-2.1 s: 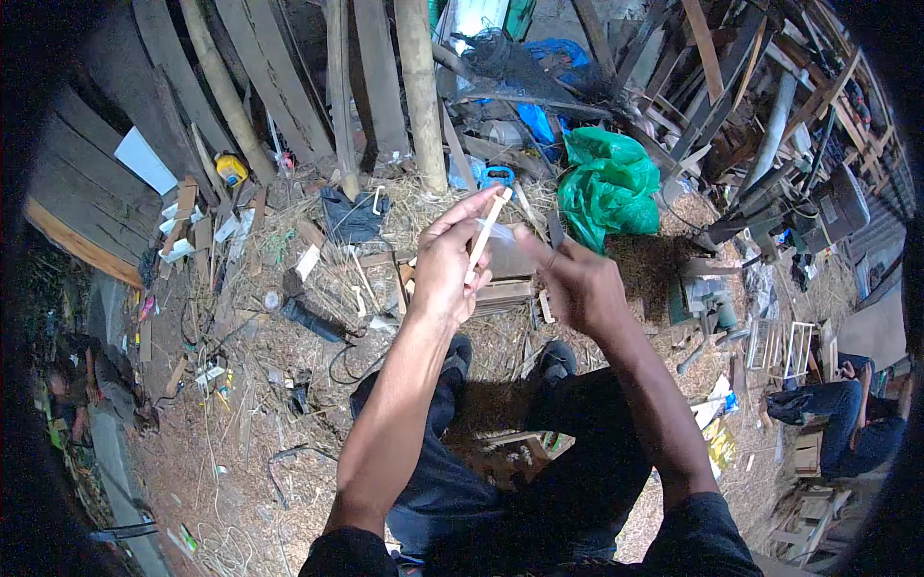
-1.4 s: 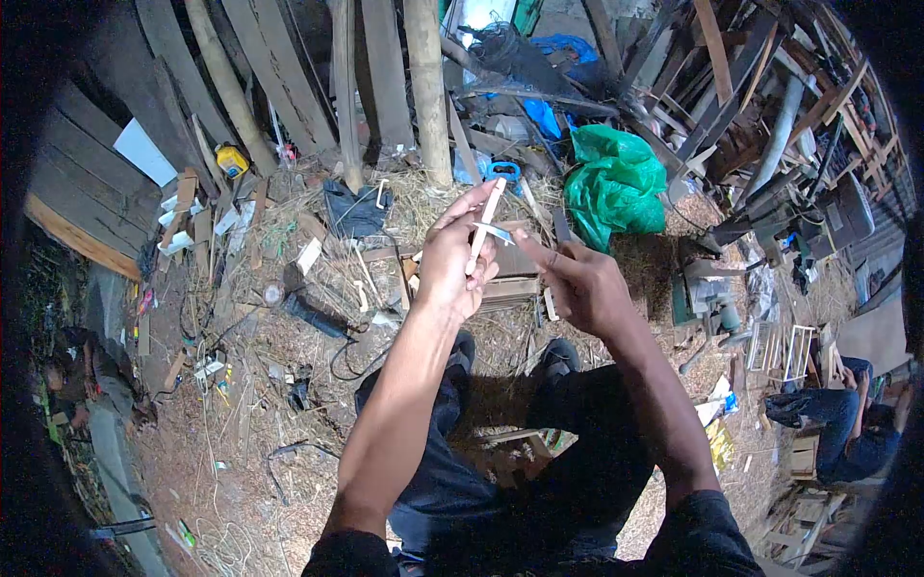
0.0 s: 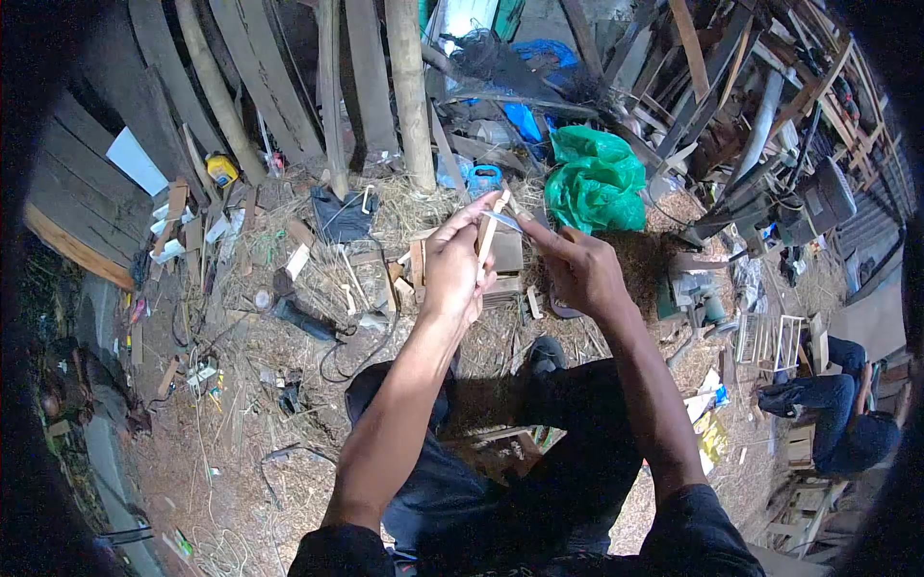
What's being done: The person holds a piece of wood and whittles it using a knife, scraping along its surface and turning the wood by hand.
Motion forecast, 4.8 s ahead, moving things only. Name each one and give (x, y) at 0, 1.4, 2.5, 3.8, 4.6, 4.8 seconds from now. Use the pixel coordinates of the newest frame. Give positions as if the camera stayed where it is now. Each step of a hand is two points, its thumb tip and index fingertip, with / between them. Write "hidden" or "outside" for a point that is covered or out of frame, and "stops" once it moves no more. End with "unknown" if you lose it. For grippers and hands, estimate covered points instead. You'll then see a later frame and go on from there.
small pale carved wood piece: (489, 231) (463, 234) (472, 239) (483, 245) (471, 212) (471, 221)
small steel carving knife: (515, 226) (488, 228) (505, 236) (511, 232) (488, 234) (489, 233)
left hand: (477, 227)/(490, 196) (461, 230)/(482, 204) (469, 225)/(491, 201) (477, 236)/(492, 216) (461, 206)/(476, 175) (462, 200)/(481, 181)
right hand: (550, 253)/(526, 219) (528, 276)/(504, 234) (547, 272)/(521, 235) (549, 272)/(527, 232) (525, 270)/(504, 232) (525, 264)/(503, 230)

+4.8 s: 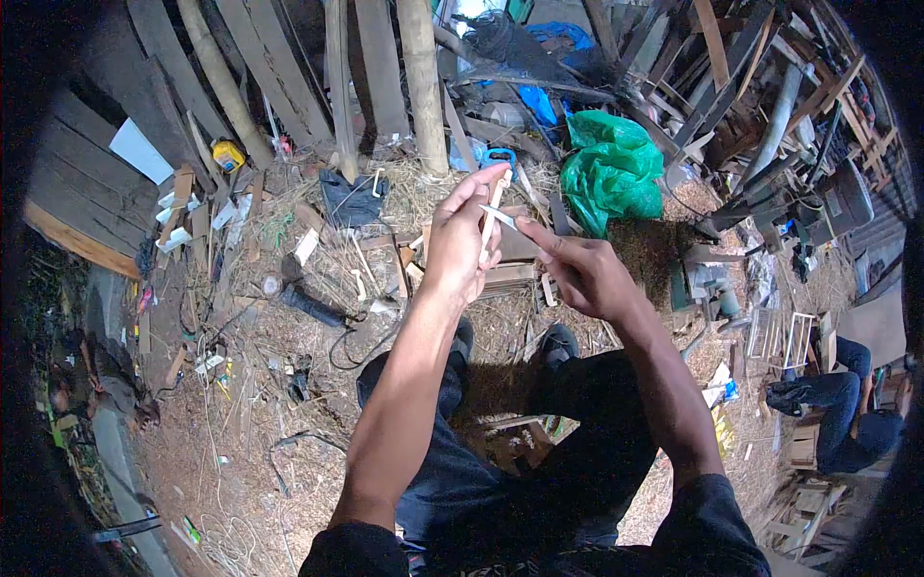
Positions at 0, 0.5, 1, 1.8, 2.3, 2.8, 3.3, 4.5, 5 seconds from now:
small pale carved wood piece: (492, 211) (495, 214) (501, 218) (508, 192) (518, 187) (510, 195) (517, 201) (524, 213) (522, 209)
small steel carving knife: (511, 224) (516, 219) (522, 207) (528, 211) (546, 216) (546, 222) (536, 217) (546, 211) (541, 229)
left hand: (483, 188)/(504, 168) (483, 192)/(506, 171) (488, 194)/(510, 176) (497, 187)/(508, 161) (519, 211)/(516, 170) (517, 214)/(520, 171) (503, 198)/(525, 167) stops
right hand: (549, 258)/(527, 221) (555, 254)/(531, 216) (555, 250)/(539, 205) (545, 235)/(539, 213) (564, 237)/(557, 216) (566, 241)/(557, 215) (553, 233)/(575, 248) (556, 225)/(577, 242) (555, 241)/(583, 258)

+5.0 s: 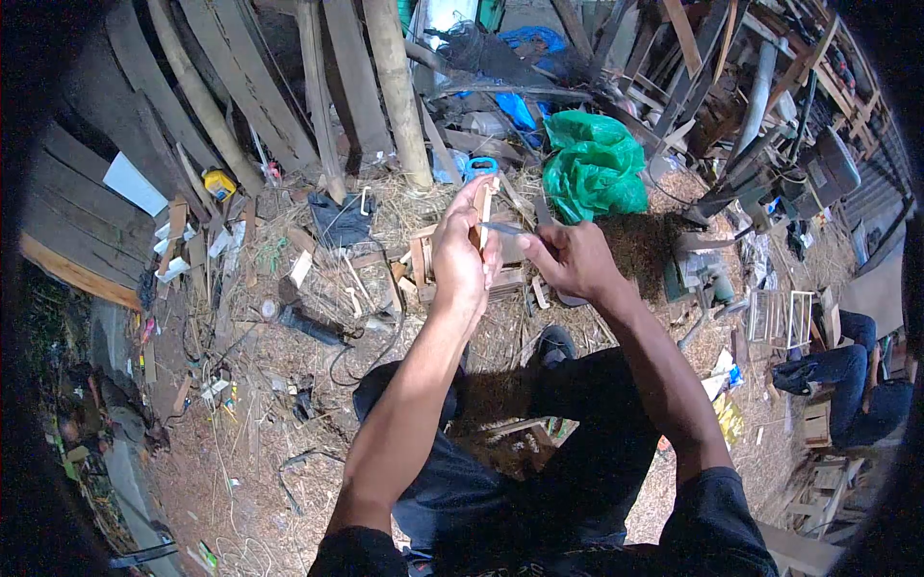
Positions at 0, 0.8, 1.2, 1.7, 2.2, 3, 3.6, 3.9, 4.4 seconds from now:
small pale carved wood piece: (487, 213) (490, 220) (491, 217) (499, 224) (488, 214) (506, 229) (496, 207) (468, 186) (490, 204)
small steel carving knife: (510, 231) (514, 227) (514, 229) (520, 217) (501, 227) (525, 213) (521, 194) (551, 150) (544, 167)
left hand: (471, 208)/(488, 179) (473, 216)/(486, 185) (471, 212)/(490, 181) (483, 223)/(499, 192) (473, 210)/(487, 182) (492, 215)/(507, 194) (477, 198)/(491, 186) (462, 193)/(462, 176) (484, 201)/(494, 185)
right hand: (524, 242)/(556, 256) (523, 236)/(550, 251) (520, 242)/(548, 255) (527, 227)/(555, 244) (512, 240)/(540, 256) (535, 223)/(553, 266) (521, 204)/(550, 224) (545, 177)/(524, 195) (502, 197)/(501, 199)

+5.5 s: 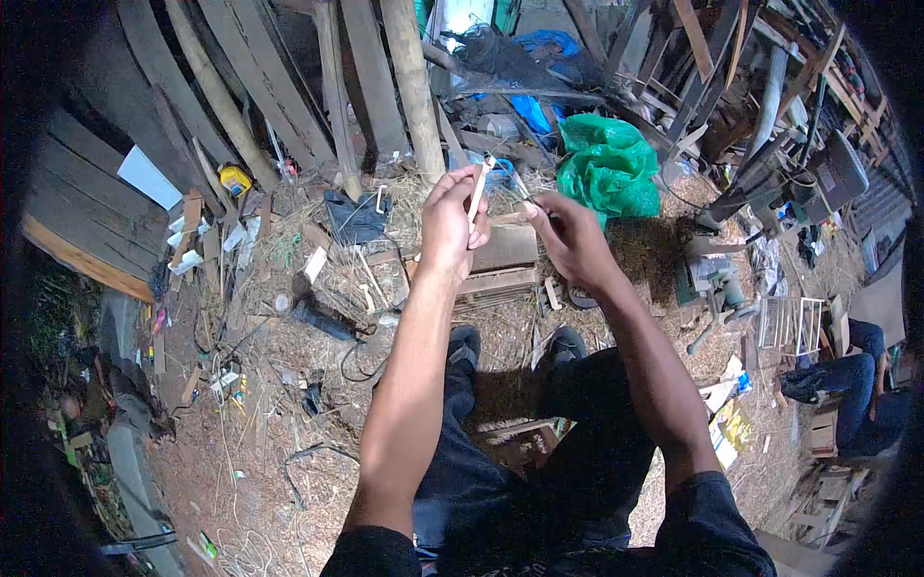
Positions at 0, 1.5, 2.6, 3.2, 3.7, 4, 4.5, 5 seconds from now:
small pale carved wood piece: (478, 190) (454, 203) (440, 203) (442, 199) (439, 206) (447, 202) (451, 205) (463, 210)
small steel carving knife: (517, 192) (486, 215) (468, 196) (484, 189) (463, 209) (479, 194) (475, 202) (485, 203)
left hand: (468, 178)/(481, 170) (446, 190)/(457, 181) (436, 191)/(448, 180) (434, 191)/(451, 173) (431, 197)/(451, 176) (438, 195)/(456, 175) (441, 201)/(459, 177) (448, 198)/(466, 179)
right hand: (529, 211)/(534, 212) (506, 235)/(506, 237) (518, 237)/(481, 196) (512, 234)/(498, 192) (508, 244)/(477, 205) (525, 234)/(494, 197) (521, 235)/(492, 197) (525, 241)/(495, 196)

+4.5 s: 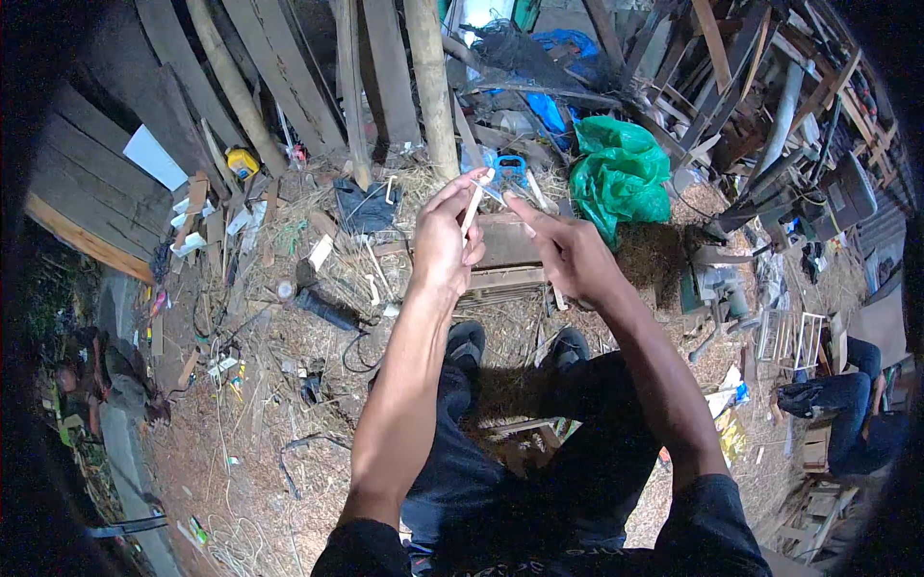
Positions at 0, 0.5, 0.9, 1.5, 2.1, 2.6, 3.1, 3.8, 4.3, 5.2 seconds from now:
small pale carved wood piece: (475, 201) (488, 206) (464, 193) (457, 199) (472, 212) (475, 201) (482, 204) (481, 199) (501, 218) (485, 203)
small steel carving knife: (500, 199) (510, 200) (536, 161) (500, 203) (512, 216) (520, 202) (519, 205) (523, 199) (523, 210) (523, 201)
left hand: (465, 195)/(484, 172) (474, 193)/(492, 175) (444, 189)/(457, 172) (439, 190)/(458, 176) (458, 203)/(479, 192) (467, 192)/(489, 174) (471, 195)/(487, 185) (473, 190)/(491, 175) (485, 213)/(506, 201) (477, 195)/(497, 176)
right hand: (543, 235)/(517, 195) (547, 241)/(521, 194) (548, 217)/(546, 172) (524, 231)/(522, 224) (532, 242)/(534, 240) (541, 224)/(538, 223) (540, 230)/(539, 228) (545, 221)/(546, 215) (544, 238)/(545, 230) (549, 222)/(544, 205)

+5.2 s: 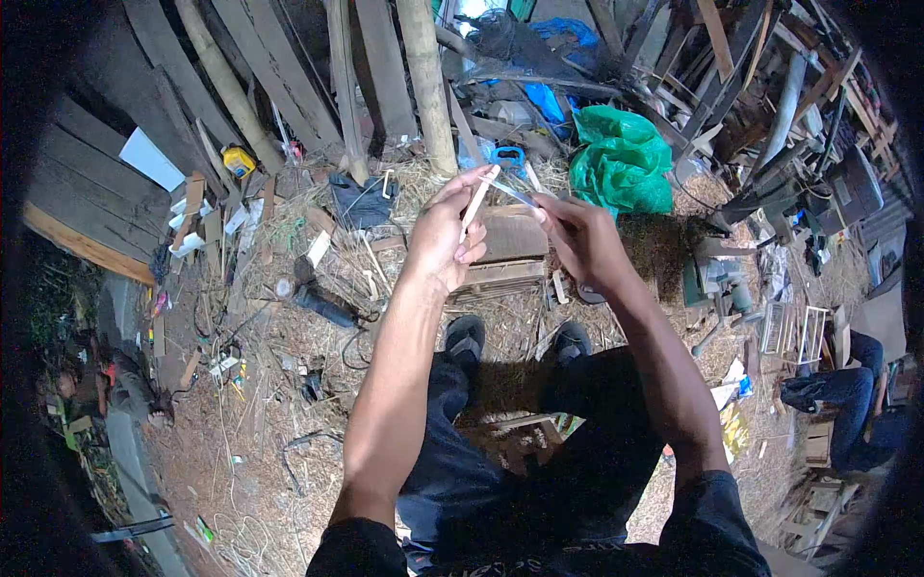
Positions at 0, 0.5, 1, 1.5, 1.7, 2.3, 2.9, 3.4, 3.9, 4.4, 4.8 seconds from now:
small pale carved wood piece: (478, 199) (471, 191) (472, 193) (477, 196) (475, 203) (497, 210) (503, 208) (490, 208) (487, 207) (497, 211) (497, 214)
small steel carving knife: (518, 196) (517, 197) (522, 209) (496, 214) (498, 214) (528, 198) (526, 198) (510, 209) (503, 219) (522, 200) (511, 222)
left hand: (468, 191)/(490, 170) (462, 183)/(479, 163) (465, 187)/(484, 166) (465, 192)/(486, 176) (469, 192)/(487, 169) (491, 198)/(506, 181) (491, 197)/(508, 180) (483, 202)/(496, 175) (479, 197)/(491, 175) (490, 205)/(502, 184) (483, 204)/(500, 180)
right hand: (545, 218)/(540, 200) (537, 216)/(528, 207) (540, 234)/(526, 225) (548, 256)/(514, 218) (550, 259)/(514, 222) (577, 244)/(545, 204) (575, 241)/(543, 200) (561, 254)/(528, 209) (559, 257)/(522, 218) (571, 238)/(540, 202) (561, 253)/(530, 221)

